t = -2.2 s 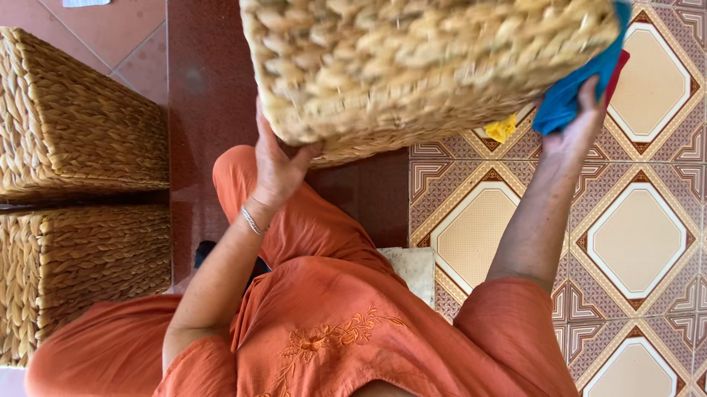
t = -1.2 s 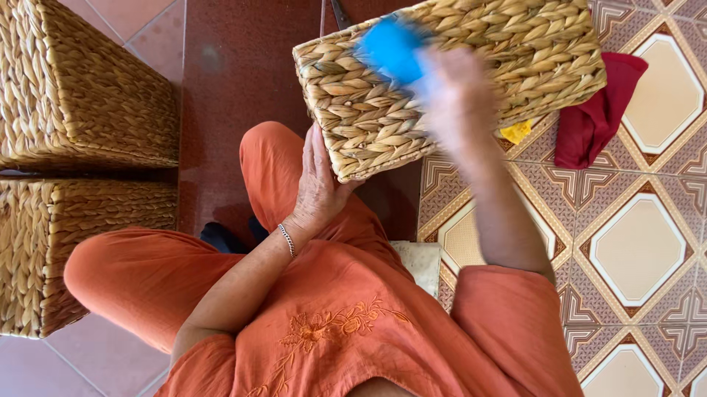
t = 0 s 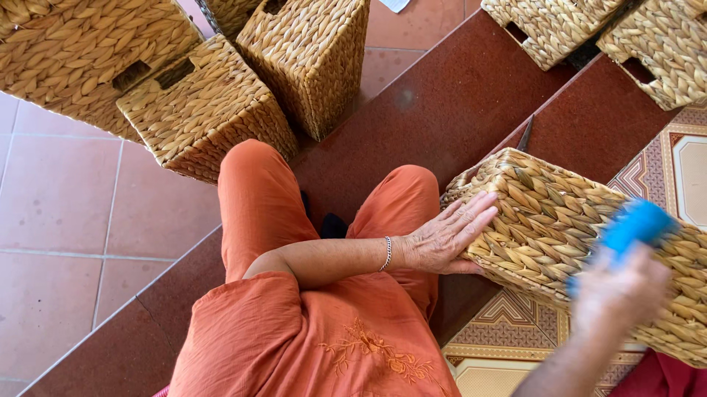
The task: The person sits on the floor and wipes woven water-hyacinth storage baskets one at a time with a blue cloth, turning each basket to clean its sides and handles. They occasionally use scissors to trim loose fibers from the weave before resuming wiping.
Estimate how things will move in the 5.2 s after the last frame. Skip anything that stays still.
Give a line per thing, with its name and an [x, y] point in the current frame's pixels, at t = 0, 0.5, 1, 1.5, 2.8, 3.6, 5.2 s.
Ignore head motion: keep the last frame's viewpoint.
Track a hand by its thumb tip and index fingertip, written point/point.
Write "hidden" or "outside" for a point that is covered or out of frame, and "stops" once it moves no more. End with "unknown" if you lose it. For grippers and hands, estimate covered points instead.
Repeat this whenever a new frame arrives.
blue cloth: [630, 234] outside [475, 219] [700, 333] [575, 236] [592, 284] outside
woven water-hyacinth basket: [580, 243] [594, 262] [585, 280] [562, 270] [582, 284] [569, 284] [597, 191]
left hand: [478, 273]/[494, 210] [469, 288]/[483, 223] [448, 283]/[454, 233] [447, 287]/[462, 235] [447, 283]/[457, 222] [440, 282]/[456, 227] [407, 144]/[428, 124]
right hand: [595, 261]/[613, 264] [689, 338]/outside [473, 261]/[491, 247] [692, 324]/outside [576, 266]/[598, 260] [579, 314]/[611, 312] outside

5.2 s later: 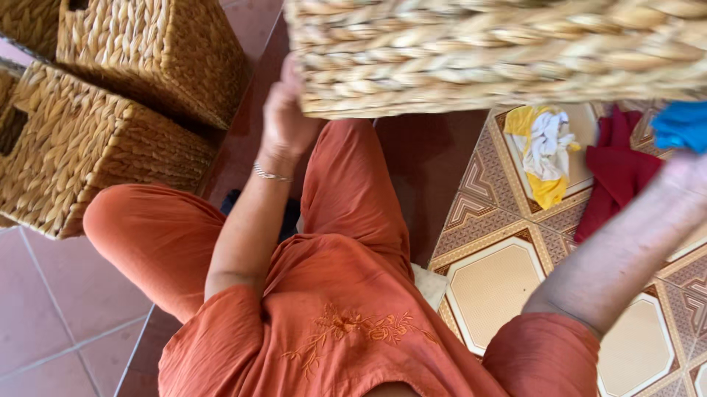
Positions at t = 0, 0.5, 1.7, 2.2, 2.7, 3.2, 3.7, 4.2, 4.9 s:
blue cloth: [682, 126] [354, 17] [272, 76] [331, 11] [295, 41] [216, 163] [218, 155] [346, 8] [282, 40]
woven water-hyacinth basket: [497, 50] [323, 42] [288, 113] [293, 105] [288, 117] [294, 95] [295, 90] [284, 102] [289, 99]
left hand: [299, 85]/[312, 53] [226, 129]/[248, 112] [193, 96]/[204, 111] [198, 85]/[207, 114] [205, 81]/[222, 103] [187, 94]/[198, 104] [196, 93]/[205, 97] [199, 86]/[215, 102] [202, 76]/[219, 99]
right hand: outside [368, 63]/[380, 20] [293, 113]/[293, 93] [330, 43]/[338, 14] [318, 59]/[315, 30] [265, 173]/[245, 151] [259, 167]/[254, 157] [336, 54]/[347, 26] [301, 76]/[299, 51]

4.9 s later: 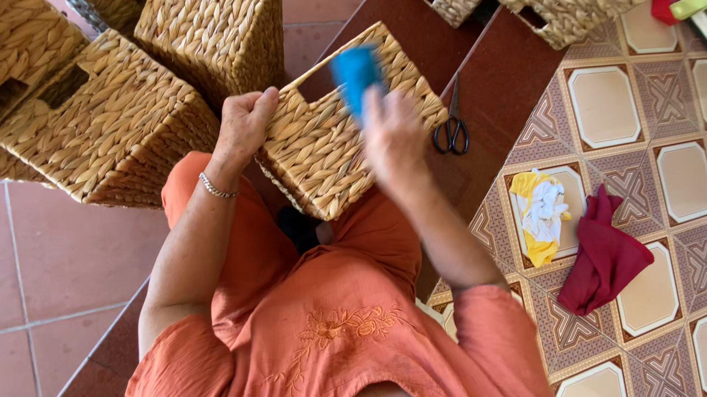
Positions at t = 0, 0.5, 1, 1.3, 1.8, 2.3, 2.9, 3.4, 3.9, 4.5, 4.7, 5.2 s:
blue cloth: [358, 79] [416, 52] [327, 114] [383, 68] [418, 61] [306, 151] [301, 134] [448, 60] [323, 140] [381, 104] [359, 108] [359, 91]
woven water-hyacinth basket: [342, 127] [340, 127] [349, 126] [335, 126] [342, 125] [351, 116] [350, 113] [346, 120] [253, 179] [278, 150] [323, 131] [309, 145]
left hand: [275, 91]/[280, 113] [279, 93]/[282, 116] [273, 92]/[282, 111] [270, 89]/[281, 108] [291, 96]/[293, 114] [291, 92]/[293, 105] [282, 91]/[284, 107] [264, 102]/[265, 122] [175, 105]/[193, 106] [203, 118]/[211, 143] [238, 138]/[246, 154] [224, 154]/[227, 164]
right hand: [363, 111]/[370, 92] [409, 75]/[427, 51] [364, 136]/[362, 105] [387, 109]/[396, 81] [416, 83]/[432, 58] [334, 173]/[329, 141] [335, 156]/[330, 126] [443, 67]/[452, 53] [346, 160]/[343, 135] [380, 117]/[389, 102] [360, 127]/[369, 104] [369, 94]/[371, 75]

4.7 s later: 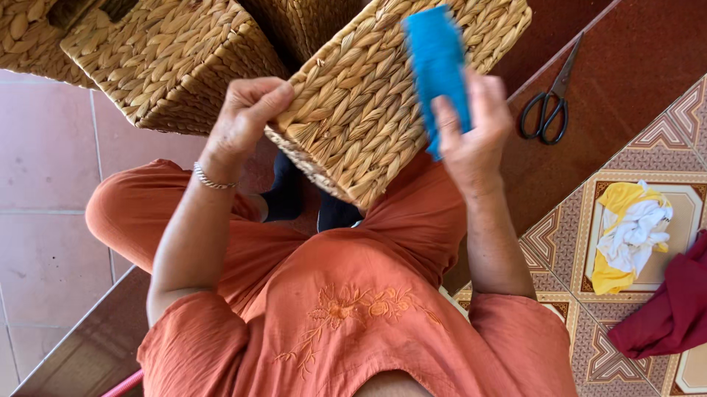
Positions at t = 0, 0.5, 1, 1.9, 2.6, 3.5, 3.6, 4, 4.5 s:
blue cloth: [437, 72] [446, 42] [303, 155] [356, 42] [324, 64] outside outside [297, 163] [394, 41]
woven water-hyacinth basket: [387, 94] [370, 100] [386, 78] [352, 57] [355, 48] [352, 56] [357, 61] [378, 61] [372, 75]
left hand: [286, 88]/[293, 107] [275, 97]/[279, 107] [277, 93]/[274, 107] [277, 55]/[278, 73] [282, 47]/[289, 68] [287, 52]/[292, 67] [290, 58]/[294, 76] [281, 92]/[281, 108] [278, 90]/[280, 101]
right hand: [433, 98]/[453, 69] [457, 47]/[468, 22] [338, 167]/[322, 151] [383, 65]/[377, 43] [350, 79]/[341, 52] [412, 2]/outside outside [335, 171]/[317, 153] [396, 78]/[404, 54]

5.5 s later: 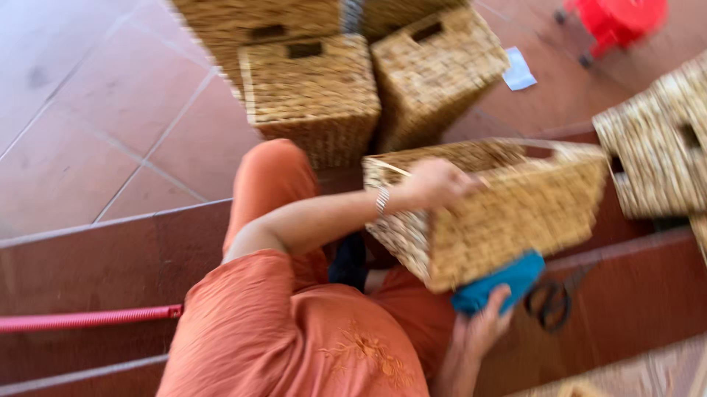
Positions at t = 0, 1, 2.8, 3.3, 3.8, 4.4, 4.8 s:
blue cloth: [499, 283] hidden [597, 306] [587, 311] [588, 308] [592, 301] [610, 299]
woven water-hyacinth basket: [486, 210] outside [393, 42] stops
woven water-hyacinth basket: hidden hidden hidden hidden hidden [701, 190] [636, 203]
left hand: [479, 184]/[468, 193] [470, 87]/[461, 82] [663, 175]/[653, 195] unknown
right hand: [504, 289]/[511, 276] [460, 75]/[473, 70] [582, 301]/[608, 314] [568, 308]/[594, 321] [568, 306]/[594, 318] [576, 297]/[606, 310] [589, 290]/[618, 308]

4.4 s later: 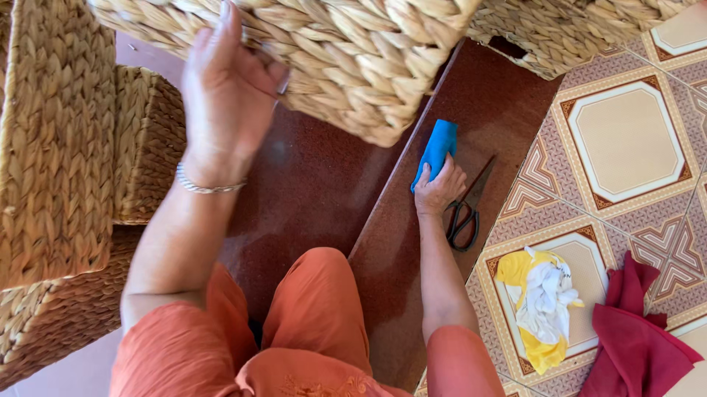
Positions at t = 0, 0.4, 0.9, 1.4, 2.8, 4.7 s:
blue cloth: [436, 152] [440, 142] [466, 150] [246, 200] [219, 193] [237, 143]
woven water-hyacinth basket: [309, 53] [278, 124] [297, 197] [235, 223] [268, 156] [236, 232]
left hand: [217, 10]/[240, 12] [220, 88]/[224, 99] [245, 195]/[254, 186] [197, 252]/[158, 223] [191, 180]/[210, 174] [163, 228]/[191, 211]
right hand: [425, 161]/[450, 150] [423, 151]/[451, 144] [453, 175]/[477, 159] [282, 233]/[254, 214] [269, 202]/[234, 194] [261, 158]/[231, 142]

